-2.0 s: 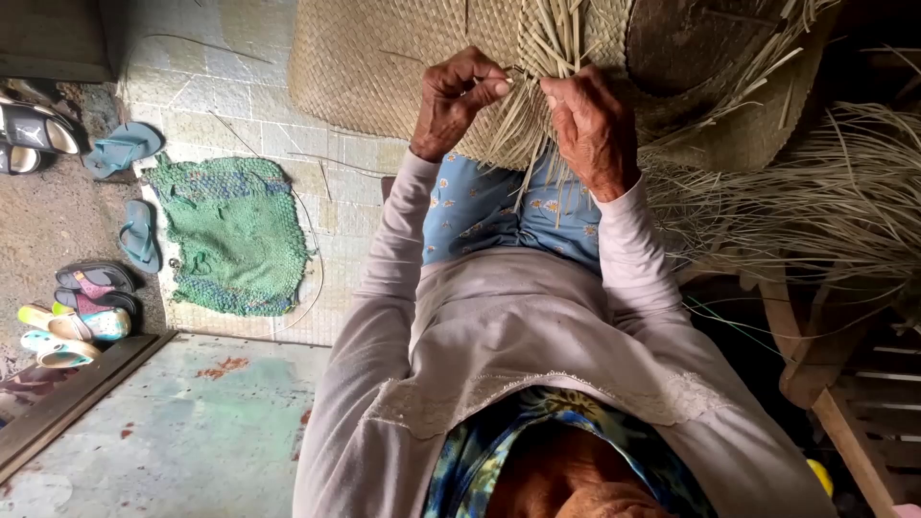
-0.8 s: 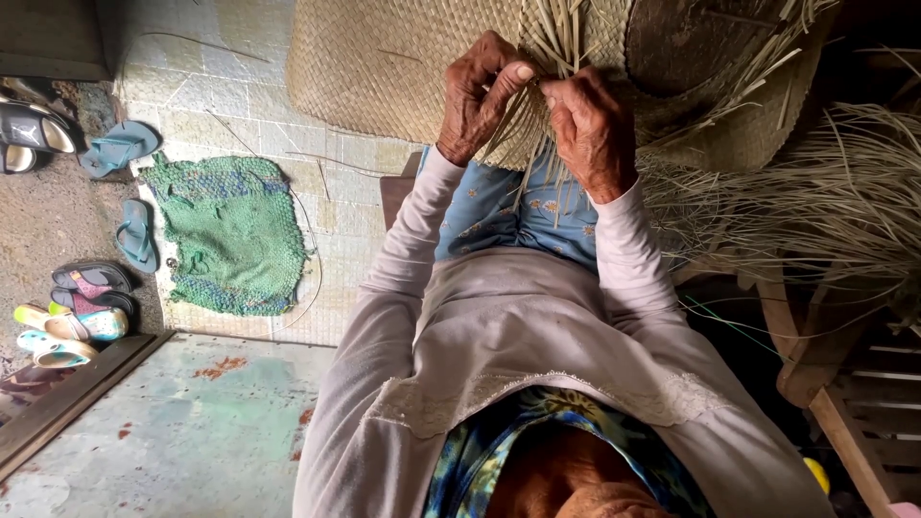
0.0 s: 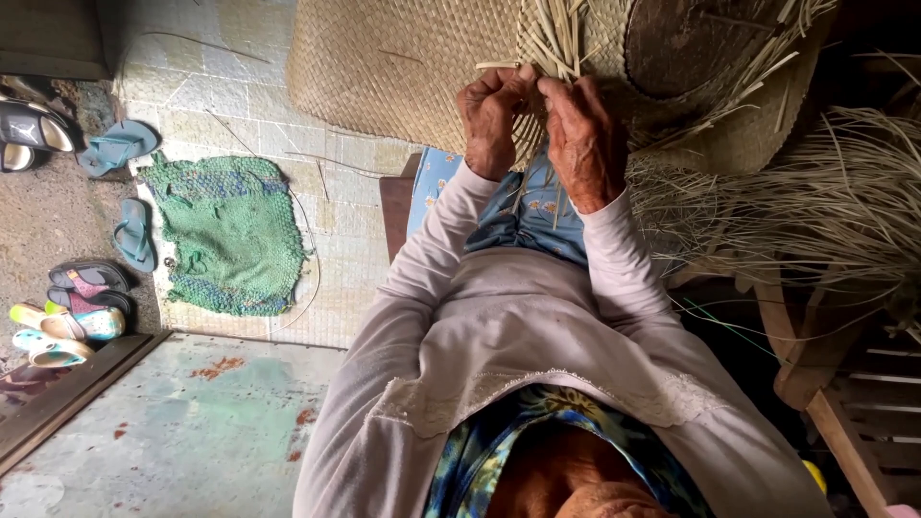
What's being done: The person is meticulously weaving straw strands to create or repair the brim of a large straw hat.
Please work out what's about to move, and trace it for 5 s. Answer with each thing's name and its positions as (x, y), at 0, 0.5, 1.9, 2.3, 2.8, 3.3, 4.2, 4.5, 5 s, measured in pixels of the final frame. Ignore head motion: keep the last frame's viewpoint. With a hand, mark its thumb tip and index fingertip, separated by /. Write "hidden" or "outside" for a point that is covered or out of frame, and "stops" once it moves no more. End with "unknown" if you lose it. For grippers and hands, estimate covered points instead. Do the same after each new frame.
left hand: (529, 71)/(528, 89) (525, 67)/(523, 80) (525, 80)/(520, 69) (524, 85)/(522, 69) (524, 84)/(522, 67) (516, 81)/(518, 70) (508, 73)/(524, 66) (511, 98)/(516, 103) (510, 79)/(500, 89)
right hand: (559, 100)/(542, 84) (598, 144)/(575, 113) (577, 120)/(554, 93) (581, 105)/(552, 91) (577, 105)/(552, 89) (562, 109)/(541, 84) (563, 98)/(559, 98) (575, 103)/(561, 105) (565, 98)/(554, 94)

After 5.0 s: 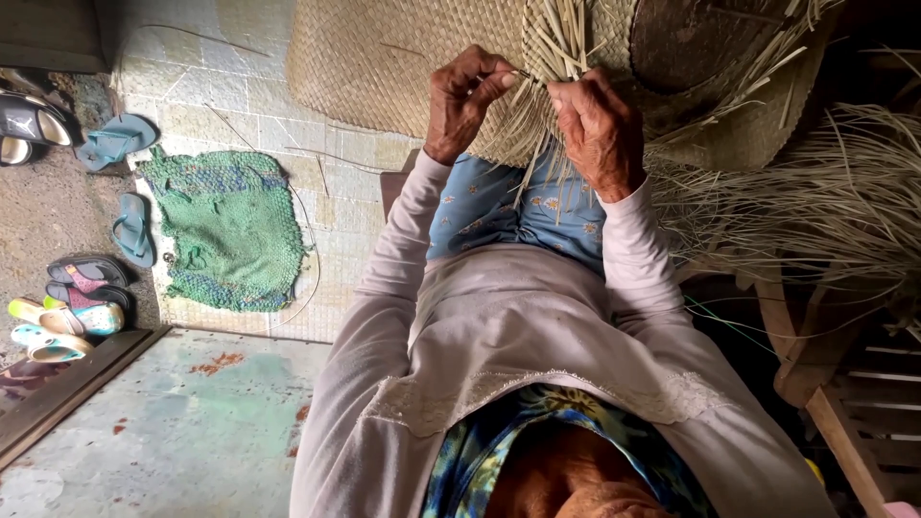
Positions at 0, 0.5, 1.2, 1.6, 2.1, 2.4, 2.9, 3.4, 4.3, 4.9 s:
left hand: (514, 74)/(503, 84) (523, 77)/(517, 75) (515, 74)/(517, 70) (529, 74)/(539, 68) (513, 107)/(489, 139) (536, 75)/(536, 108) (534, 74)/(529, 97) (530, 70)/(531, 76) (522, 88)/(521, 71) (529, 82)/(524, 71)
right hand: (569, 94)/(558, 89) (565, 93)/(557, 89) (562, 93)/(557, 88) (570, 99)/(557, 94) (574, 103)/(555, 91) (557, 98)/(559, 97) (578, 122)/(550, 87) (645, 144)/(633, 126) (588, 117)/(556, 98) (588, 109)/(555, 91)

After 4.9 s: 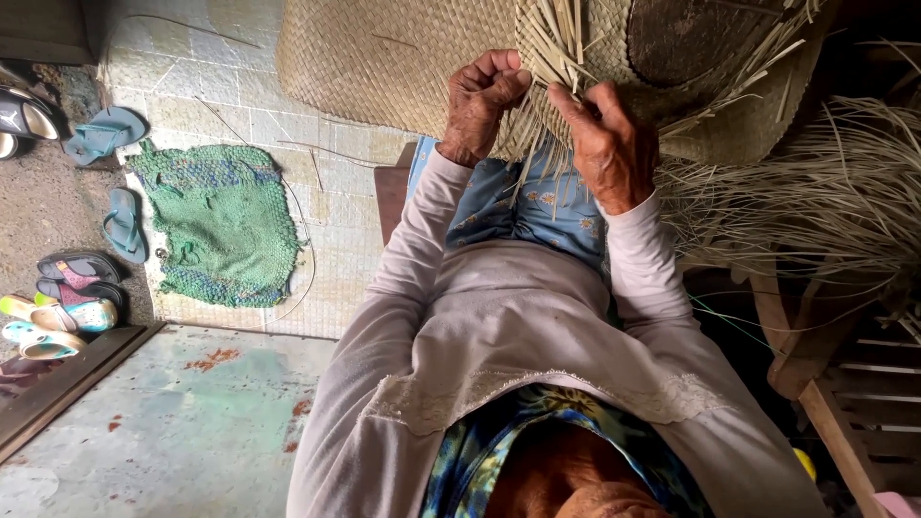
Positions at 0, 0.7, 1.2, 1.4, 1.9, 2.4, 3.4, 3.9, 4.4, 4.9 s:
right hand: (585, 103)/(552, 85) (594, 116)/(557, 89) (589, 113)/(556, 87) (585, 111)/(555, 86) (580, 92)/(556, 80) (582, 99)/(556, 84) (577, 98)/(548, 84) (562, 95)/(546, 76) stops

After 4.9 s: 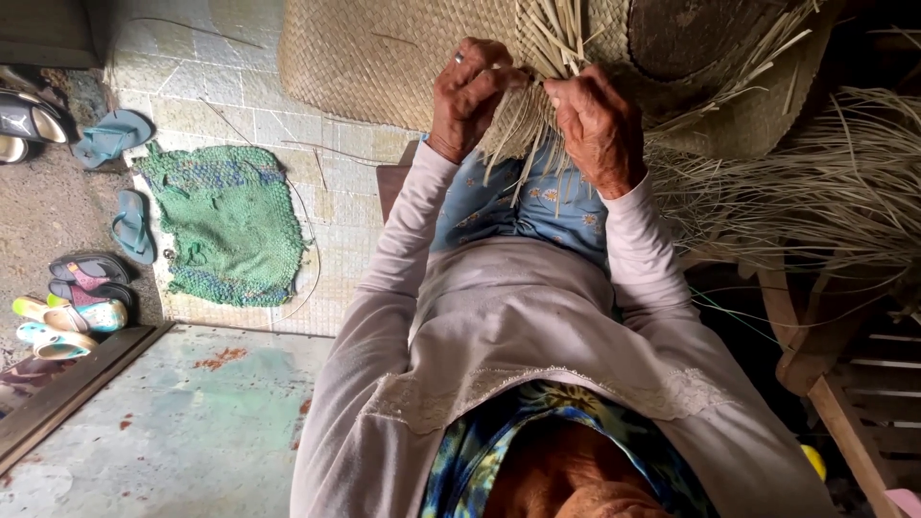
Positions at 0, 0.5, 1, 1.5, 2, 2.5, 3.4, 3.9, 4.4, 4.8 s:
unfinished woven straw hat: (671, 50) (668, 46) (667, 47) (669, 46) (668, 46) (666, 45) (671, 56) (681, 43) (681, 68) (680, 70)
left hand: (523, 76)/(525, 75) (507, 88)/(501, 89) (516, 74)/(514, 71) (517, 72)/(513, 70) (521, 65)/(508, 62) (531, 68)/(519, 104) (526, 68)/(525, 87) (528, 70)/(529, 83) (522, 90)/(522, 72) (520, 90)/(521, 75)
right hand: (566, 91)/(555, 87) (560, 92)/(549, 87) (559, 89)/(551, 86) (561, 91)/(550, 85) (561, 91)/(550, 82) (553, 93)/(553, 91) (607, 138)/(583, 106) (663, 180)/(661, 171) (593, 128)/(566, 115) (593, 126)/(568, 109)

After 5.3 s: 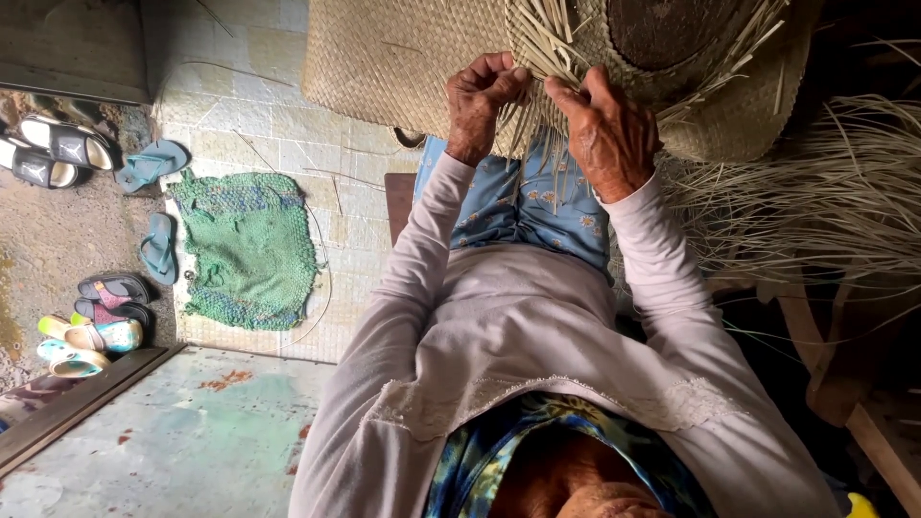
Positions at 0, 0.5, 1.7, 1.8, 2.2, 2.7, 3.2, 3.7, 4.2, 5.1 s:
left hand: (524, 73)/(518, 67) (519, 75)/(515, 63) (497, 75)/(502, 51) (481, 71)/(492, 52) (507, 90)/(510, 92) (510, 77)/(506, 76) (509, 74)/(505, 75) (516, 71)/(509, 55) (515, 65)/(502, 42) (521, 70)/(524, 80)
right hand: (581, 95)/(551, 78) (569, 87)/(546, 78) (557, 79)/(545, 74) (559, 82)/(545, 76) (563, 84)/(553, 83) (560, 84)/(547, 80) (561, 83)/(546, 79) (555, 82)/(545, 80) (556, 82)/(545, 79) (571, 103)/(536, 71)

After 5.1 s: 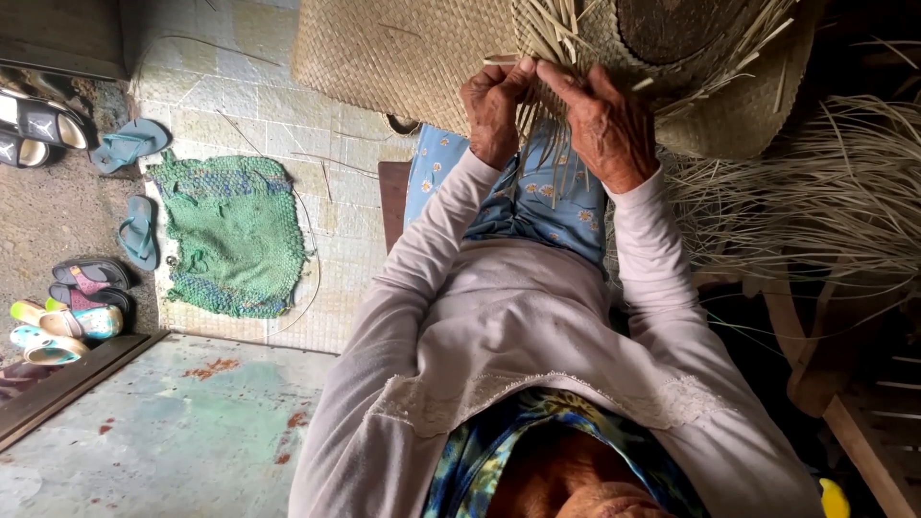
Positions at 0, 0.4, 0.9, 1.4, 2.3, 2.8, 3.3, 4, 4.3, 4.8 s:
left hand: (529, 61)/(532, 72) (525, 59)/(524, 64) (520, 65)/(520, 55) (521, 72)/(519, 55) (529, 71)/(527, 57) (520, 71)/(521, 57) (517, 69)/(518, 57) (510, 65)/(523, 57) (518, 84)/(518, 82) (518, 72)/(513, 76)
right hand: (579, 97)/(545, 63) (645, 111)/(620, 91) (585, 108)/(569, 98) (586, 86)/(560, 73) (584, 80)/(553, 72) (577, 83)/(545, 70) (570, 80)/(543, 72) (570, 81)/(551, 75) stops

